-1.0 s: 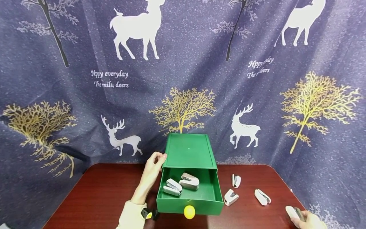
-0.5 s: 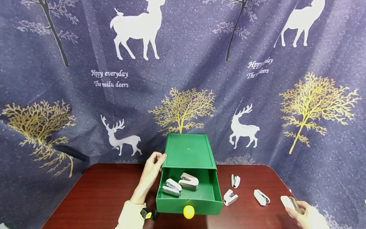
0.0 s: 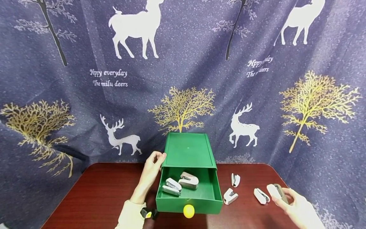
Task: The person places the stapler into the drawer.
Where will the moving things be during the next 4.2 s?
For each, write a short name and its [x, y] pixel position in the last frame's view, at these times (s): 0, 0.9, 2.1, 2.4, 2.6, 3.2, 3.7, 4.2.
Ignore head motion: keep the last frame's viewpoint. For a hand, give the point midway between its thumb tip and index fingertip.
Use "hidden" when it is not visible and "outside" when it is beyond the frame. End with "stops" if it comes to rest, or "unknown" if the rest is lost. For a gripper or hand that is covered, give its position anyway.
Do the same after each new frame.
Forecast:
taupe and white stapler: [277, 194] [256, 190] [232, 179] [223, 178] [213, 178] [203, 184] [202, 189] [201, 190]
right hand: [278, 194] [255, 191] [230, 181] [219, 180] [212, 182] [203, 186] [202, 191] [203, 194]

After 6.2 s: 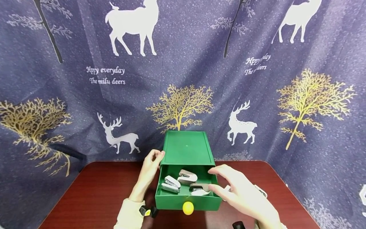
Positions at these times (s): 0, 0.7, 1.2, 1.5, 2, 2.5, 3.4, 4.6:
green drawer with yellow knob: [188, 198] [188, 198] [188, 198] [188, 198] [188, 197] [188, 190] [188, 177] [188, 172]
right hand: [208, 181] [211, 192] [201, 203] [191, 208] [187, 211] [186, 200] [187, 184] [187, 177]

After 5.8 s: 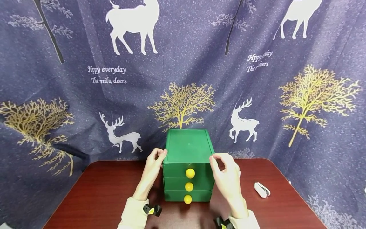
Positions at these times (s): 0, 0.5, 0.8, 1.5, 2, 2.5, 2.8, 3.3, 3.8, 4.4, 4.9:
left hand: [164, 154] [165, 154] [165, 154] [164, 154] [162, 159] [163, 165] [166, 169] [169, 173] [171, 174] [169, 172] [167, 169]
right hand: [210, 158] [211, 149] [212, 147] [211, 149] stops

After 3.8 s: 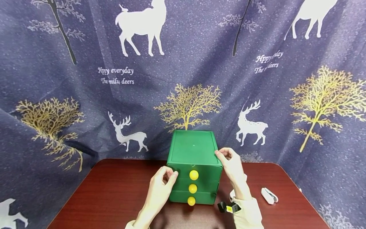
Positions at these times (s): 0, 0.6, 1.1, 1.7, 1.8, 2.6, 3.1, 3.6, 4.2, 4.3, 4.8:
green drawer with yellow knob: [193, 186] [193, 186] [193, 186] [193, 186] [193, 186] [193, 186] [193, 186] [192, 186] [193, 187] [193, 188] [193, 195]
left hand: [175, 175] [172, 173] [171, 170] [168, 159] [169, 157] [171, 149] stops
right hand: [217, 152] [218, 153] [218, 153] [218, 153] [218, 153] [223, 163] [206, 184] [191, 189] [190, 192] [190, 194] [190, 204]

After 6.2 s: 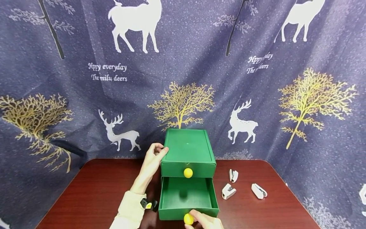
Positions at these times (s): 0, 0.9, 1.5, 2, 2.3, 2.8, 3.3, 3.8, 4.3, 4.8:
white stapler: [259, 191] [259, 191] [259, 191] [259, 191] [259, 191] [258, 189] [258, 189] [258, 189] [254, 183] [240, 177]
right hand: [185, 222] [187, 224] [218, 209] [248, 189] [251, 184] [257, 188] [258, 192] [258, 192] [253, 185] [238, 180]

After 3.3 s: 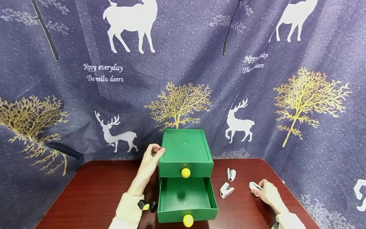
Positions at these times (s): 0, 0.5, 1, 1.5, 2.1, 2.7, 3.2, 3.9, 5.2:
white stapler: [256, 187] [256, 187] [252, 181] [237, 176] [221, 182] [199, 191] [184, 195] [170, 198] [168, 198]
right hand: [256, 190] [255, 191] [250, 184] [235, 179] [221, 185] [199, 195] [183, 198] [169, 201] [164, 201]

